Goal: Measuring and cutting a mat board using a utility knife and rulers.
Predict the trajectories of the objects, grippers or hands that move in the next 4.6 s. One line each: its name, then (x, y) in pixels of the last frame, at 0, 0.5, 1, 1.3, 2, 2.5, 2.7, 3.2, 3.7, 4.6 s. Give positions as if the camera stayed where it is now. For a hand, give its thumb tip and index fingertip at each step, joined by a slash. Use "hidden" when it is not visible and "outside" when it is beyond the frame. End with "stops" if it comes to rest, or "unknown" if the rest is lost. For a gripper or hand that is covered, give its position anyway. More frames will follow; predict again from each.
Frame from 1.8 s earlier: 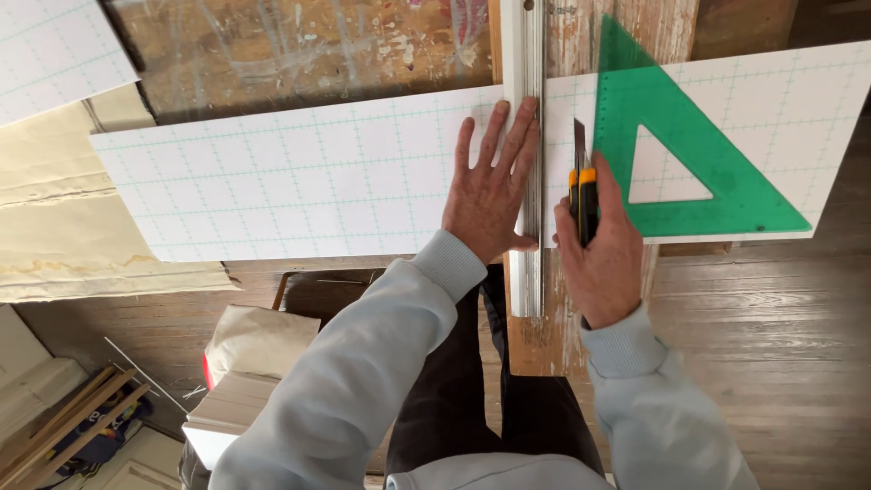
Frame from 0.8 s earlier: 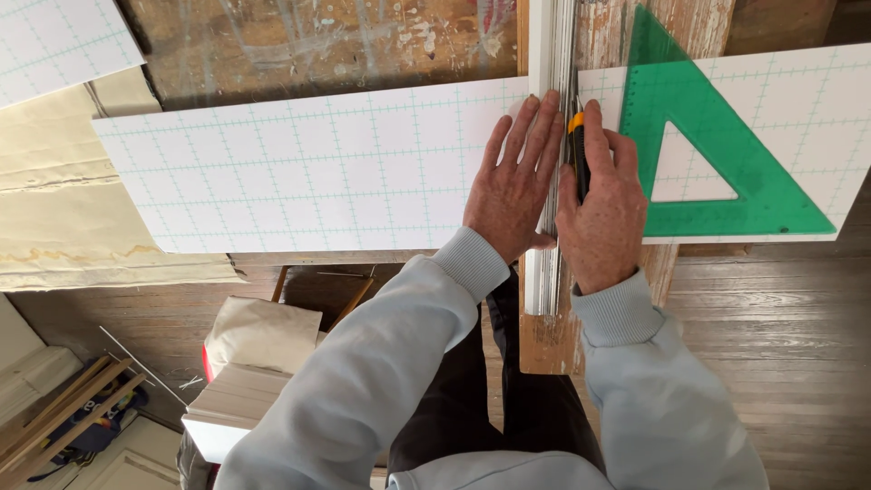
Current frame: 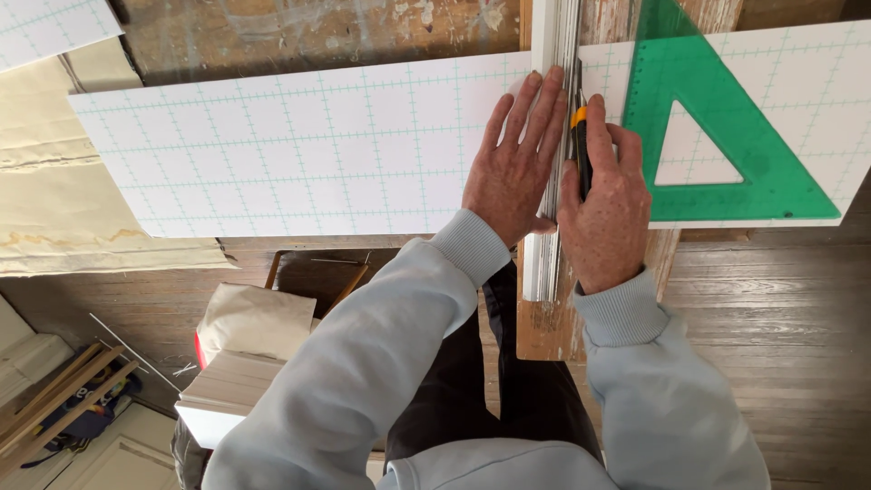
yellow and black utility knife: (581, 136) (576, 177) (572, 232) (567, 266) (604, 163) (585, 115) (580, 118) (575, 159) (565, 240) (598, 126)
right hand: (570, 165)/(598, 97) (567, 204)/(591, 141) (560, 250)/(584, 197) (558, 285)/(581, 235) (585, 196)/(622, 133) (571, 147)/(596, 86) (571, 148)/(594, 87) (569, 186)/(588, 126) (559, 262)/(575, 212) (585, 160)/(612, 96)

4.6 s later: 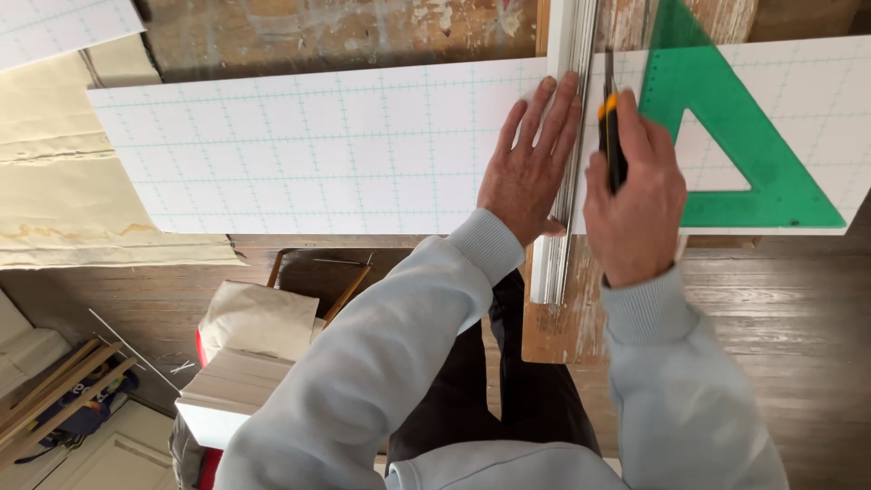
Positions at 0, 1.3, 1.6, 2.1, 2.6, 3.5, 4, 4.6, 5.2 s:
yellow and black utility knife: (611, 125) (571, 291) (599, 312) (603, 122) (583, 227) outside outside (825, 256) (838, 242)
green triangular set square: (708, 147) (708, 147) (708, 147) (708, 147) (708, 147) (708, 147) (762, 159) (684, 162) (621, 189)
metal straightedge ruler: (562, 143) (557, 153) (560, 150) (564, 153) (561, 161) (578, 142) (548, 144) stops
small gridded mat board piece: hidden hidden hidden hidden hidden (753, 135) (772, 146) (311, 193) (328, 225)
left hand: (554, 235)/(571, 98) (553, 239)/(569, 98) (554, 242)/(572, 101) (555, 235)/(573, 98) (552, 233)/(575, 99) (595, 212)/(580, 99) (624, 239)/(575, 183) (251, 324)/(238, 303) (236, 338)/(232, 314)
right hand: (597, 159)/(626, 96) (567, 308)/(582, 266) (588, 320)/(607, 271) (596, 146)/(622, 81) (576, 249)/(594, 197) (830, 230)/(866, 218) (850, 264)/outside (780, 238)/(794, 226) (753, 222)/(774, 208)

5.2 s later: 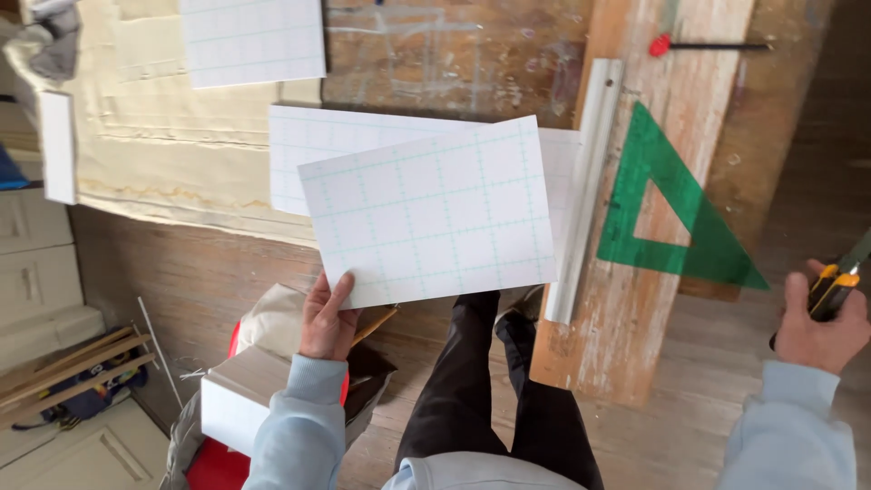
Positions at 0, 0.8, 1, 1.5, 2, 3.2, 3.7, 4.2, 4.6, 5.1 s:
yellow and black utility knife: (833, 286) (716, 262) stops
small gridded mat board piece: (433, 211) (344, 113) (319, 49) (324, 30) (315, 36) (326, 65) (479, 64) (514, 61) (518, 59) (502, 9)
small gridded mat board piece: (253, 34) (253, 34) (253, 34) (285, 35) (320, 36) (329, 56) (463, 41) (512, 46) (525, 55) outside
left hand: (345, 277)/(346, 260) (289, 174)/(287, 160) (287, 116)/(282, 102) (301, 90)/(270, 65) (265, 80)/(243, 71) (279, 96)/(260, 85) (413, 85)/(382, 50) (438, 79)/(404, 48) (429, 83)/(407, 63) (392, 55)/(372, 42)
right hand: (767, 277)/(785, 269) (493, 147)/(503, 124) (405, 78)/(413, 48) (394, 70)/(406, 45) (398, 63)/(412, 39) (414, 78)/(430, 59) (580, 103)/(601, 84) (609, 98)/(630, 76) (606, 82)/(630, 63) (600, 71)/(617, 54)

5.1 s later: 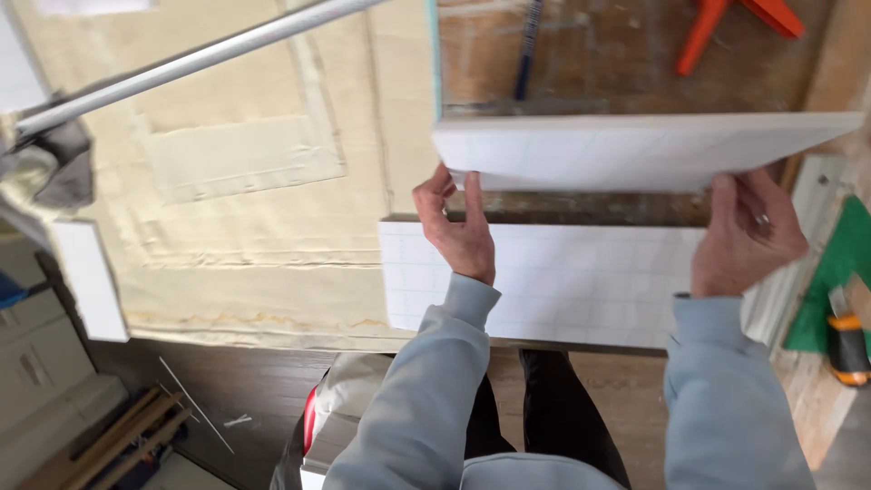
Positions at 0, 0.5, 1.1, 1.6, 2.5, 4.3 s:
metal straightedge ruler: (789, 259) (789, 259) (789, 259) (789, 259) (797, 297) hidden
long gridded mat board strip: (572, 283) (572, 283) (572, 283) (572, 283) (550, 281) (470, 267)
small gridded mat board piece: (633, 155) (356, 171) (296, 138) stops
left hand: (470, 180)/(444, 168) (284, 202)/(271, 194) (272, 188)/(240, 174) (484, 307)/(470, 257) (582, 242)/(586, 225) (415, 336)/(402, 319)
right hand: (719, 183)/(742, 167) (463, 181)/(476, 169) (443, 191)/(450, 172) (757, 351)/(849, 337) (746, 377)/(794, 347) (622, 285)/(650, 257)

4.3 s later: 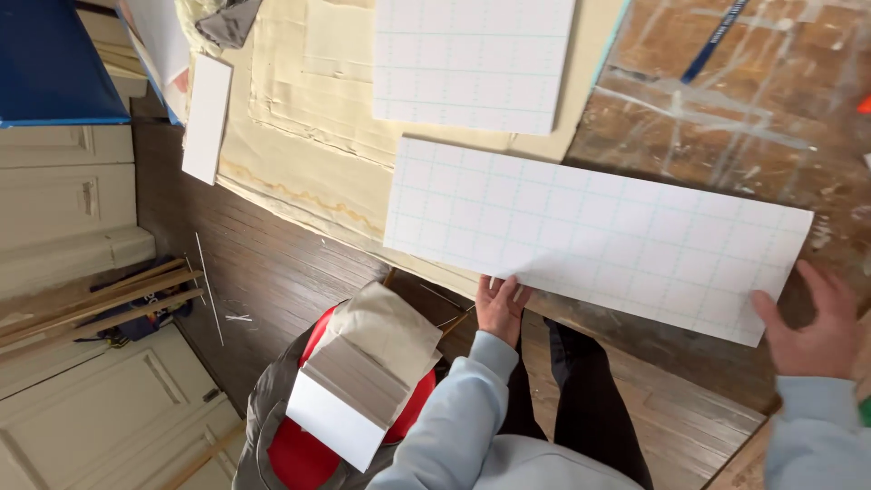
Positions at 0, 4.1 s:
long gridded mat board strip: (585, 234) (544, 246)
left hand: (512, 279)/(500, 261) (378, 171)/(379, 166)
right hand: (755, 298)/(804, 278) outside

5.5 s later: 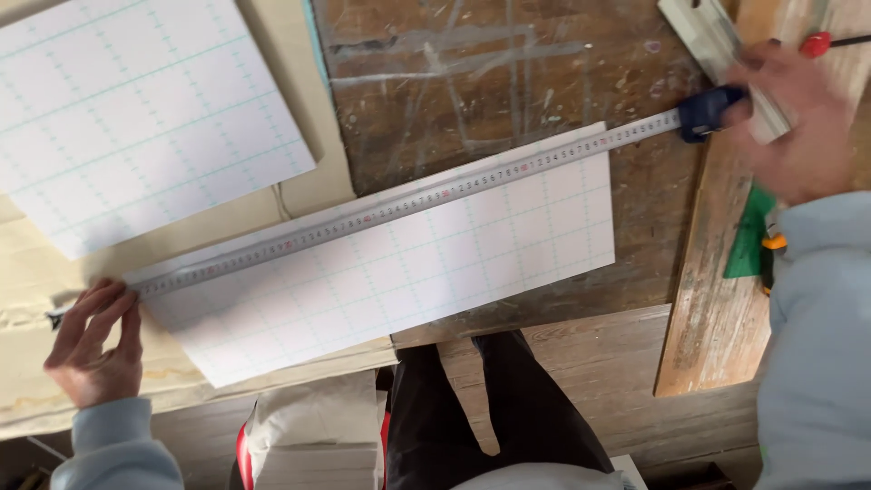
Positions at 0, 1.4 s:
black pencil with red top: (837, 42) (674, 177)
right hand: (752, 112)/(750, 85) (665, 193)/(676, 180)

